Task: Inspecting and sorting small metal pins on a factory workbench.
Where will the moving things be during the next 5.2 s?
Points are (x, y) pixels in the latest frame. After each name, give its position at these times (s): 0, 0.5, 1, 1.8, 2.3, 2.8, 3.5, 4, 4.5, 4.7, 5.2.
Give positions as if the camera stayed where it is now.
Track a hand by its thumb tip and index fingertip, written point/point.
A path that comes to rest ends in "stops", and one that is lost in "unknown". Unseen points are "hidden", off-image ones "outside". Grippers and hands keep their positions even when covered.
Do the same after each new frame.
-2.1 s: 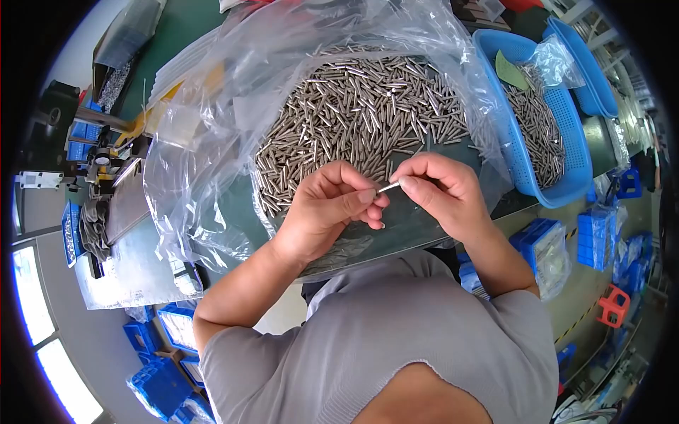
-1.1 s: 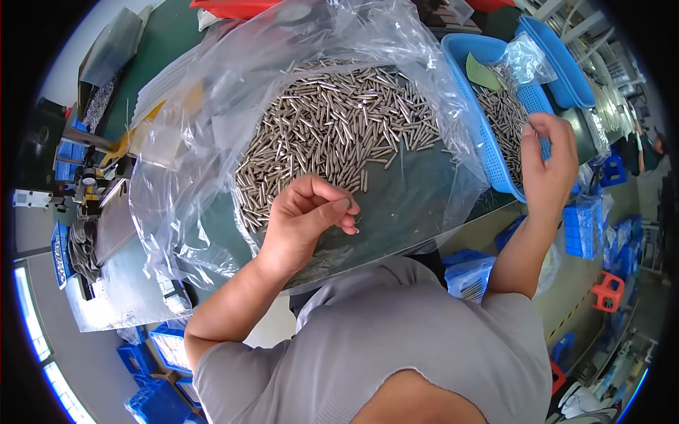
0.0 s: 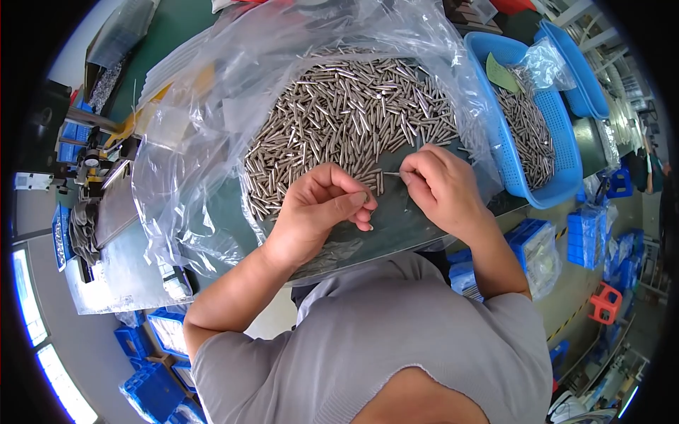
small metal ring gauge: (367, 196) (367, 195) (364, 195) (362, 189) (366, 195) (366, 195) (365, 195) (358, 184) (356, 187) hidden hidden
small metal pin: (393, 174) (380, 192) (367, 195) hidden hidden hidden hidden hidden hidden hidden hidden
small metal pin: hidden hidden hidden hidden hidden hidden hidden hidden (390, 187) (388, 191) (371, 201)
right hand: (412, 176)/(414, 170) (400, 187)/(401, 182) (375, 197)/(379, 190) (393, 168)/(402, 157) (401, 182)/(401, 179) (390, 185)/(391, 183) (395, 187)/(399, 183) (389, 187)/(388, 177) (403, 194)/(407, 184) (398, 196)/(404, 186) (380, 206)/(388, 197)

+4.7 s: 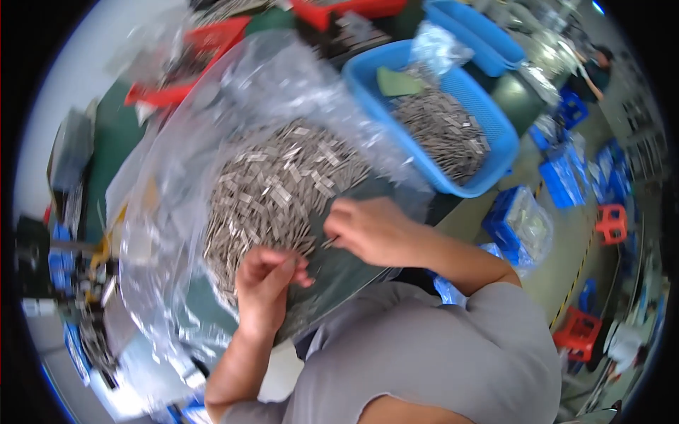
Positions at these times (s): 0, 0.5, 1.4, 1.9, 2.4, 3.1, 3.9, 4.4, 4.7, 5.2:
small metal ring gauge: hidden hidden hidden hidden (301, 265) (300, 262) (299, 258) (304, 263) (298, 258) (287, 250)
small metal pin: (329, 243) (308, 263) hidden hidden (303, 263) (363, 194) hidden hidden hidden hidden
left hand: (289, 261)/(288, 259) (289, 267)/(287, 264) (293, 273)/(292, 271) (293, 279)/(291, 277) (294, 266)/(297, 260) (286, 268)/(285, 264) (290, 260)/(290, 257) (294, 264)/(297, 260) (296, 264)/(299, 263) (278, 253)/(279, 253)
right hand: (340, 243)/(341, 233) (318, 263)/(321, 253) (307, 279)/(314, 265) (309, 282)/(315, 274) (310, 258)/(313, 257) (384, 193)/(390, 188) (331, 230)/(334, 222) (312, 250)/(314, 244) (307, 263)/(311, 258) (328, 219)/(324, 216)

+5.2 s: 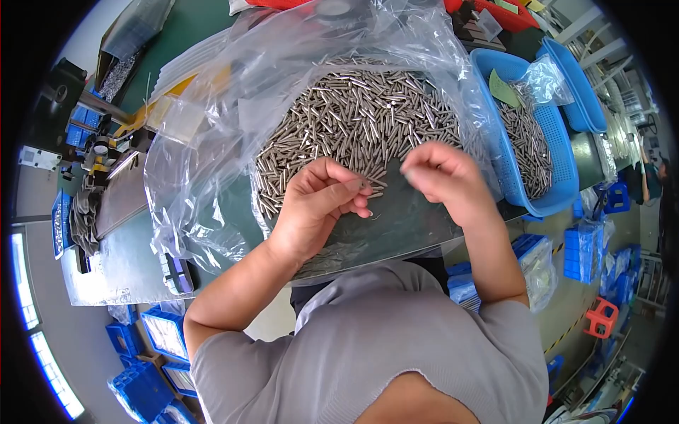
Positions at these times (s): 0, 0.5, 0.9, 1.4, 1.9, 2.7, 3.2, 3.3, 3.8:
small metal ring gauge: (363, 182) (365, 185) (374, 195) (370, 190) (366, 186) (371, 192) hidden hidden hidden
small metal pin: hidden hidden hidden hidden hidden (386, 191) (367, 203) hidden hidden
left hand: (352, 181)/(353, 181) (355, 184)/(356, 182) (364, 193)/(367, 192) (365, 200)/(369, 199) (357, 186)/(359, 184) (361, 189)/(364, 189) (356, 203)/(359, 200) (358, 204)/(361, 201) (347, 190)/(350, 189)
right hand: (415, 171)/(411, 167) (403, 185)/(406, 179) (393, 191)/(399, 186) (375, 202)/(385, 199) (416, 173)/(412, 170) (403, 189)/(405, 184) (373, 209)/(382, 200) (374, 212)/(382, 204) (437, 161)/(424, 163)

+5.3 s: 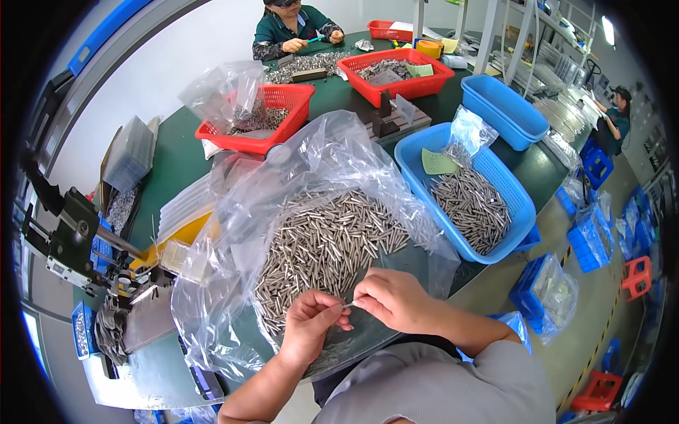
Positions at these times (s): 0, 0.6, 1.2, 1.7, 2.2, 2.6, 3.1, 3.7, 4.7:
small metal ring gauge: hidden hidden hidden (323, 289) (326, 288) (331, 292) (347, 302) (346, 302) hidden
left hand: (335, 306)/(336, 305) (339, 310)/(342, 307) (332, 307)/(333, 305) (315, 290)/(317, 289) (318, 289)/(319, 287) (325, 292)/(326, 290) (339, 302)/(340, 300) (338, 302)/(339, 300) (322, 301)/(321, 300)
right hand: (360, 300)/(363, 296) (350, 312)/(356, 304) (441, 241)/(442, 237) (365, 304)/(357, 297) (353, 307)/(353, 302) (370, 305)/(370, 297) (367, 288)/(366, 285) (354, 298)/(359, 296) (350, 302)/(358, 295)

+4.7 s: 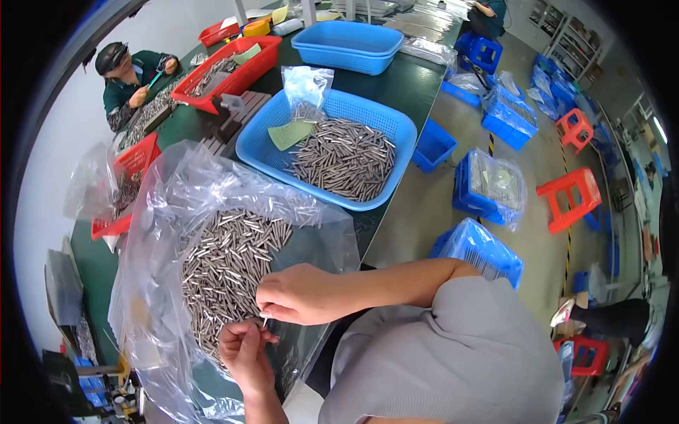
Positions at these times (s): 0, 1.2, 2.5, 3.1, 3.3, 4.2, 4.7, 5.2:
small metal pin: (265, 321) (252, 332) hidden hidden hidden hidden hidden hidden
small metal pin: hidden hidden (259, 312) (266, 329) (269, 297) hidden hidden hidden
small metal pin: hidden hidden hidden hidden hidden hidden (274, 305) (264, 317)
right hand: (267, 316)/(271, 305) (259, 335)/(262, 324) (264, 301)/(264, 296) (271, 330)/(268, 319) (279, 287)/(280, 278) (284, 309)/(288, 301) (276, 297)/(275, 297) (269, 311)/(264, 308)

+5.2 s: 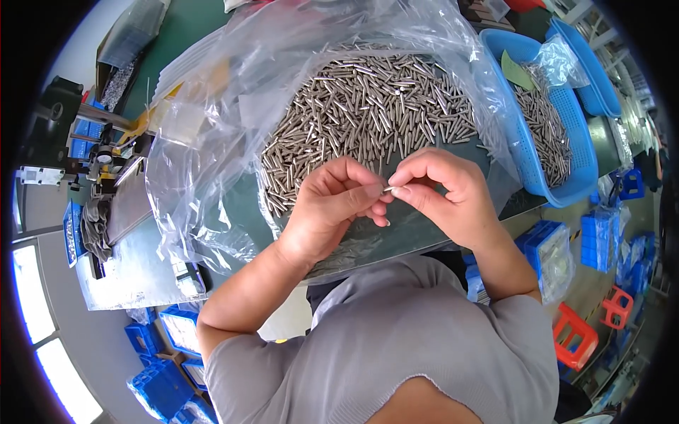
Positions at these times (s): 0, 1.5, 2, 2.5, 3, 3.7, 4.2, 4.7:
left hand: (372, 189)/(375, 186) (374, 179)/(376, 179) (373, 180)/(377, 180) (376, 181)/(376, 179) (372, 178)/(374, 171) (378, 184)/(382, 181) (375, 179)/(380, 179) (376, 178)/(379, 174)
right hand: (402, 188)/(401, 181) (413, 175)/(419, 167) (405, 176)/(409, 172) (401, 173)/(395, 166) (396, 180)/(399, 174) (398, 183)/(401, 180) (398, 185)/(401, 182) (400, 176)/(403, 175)

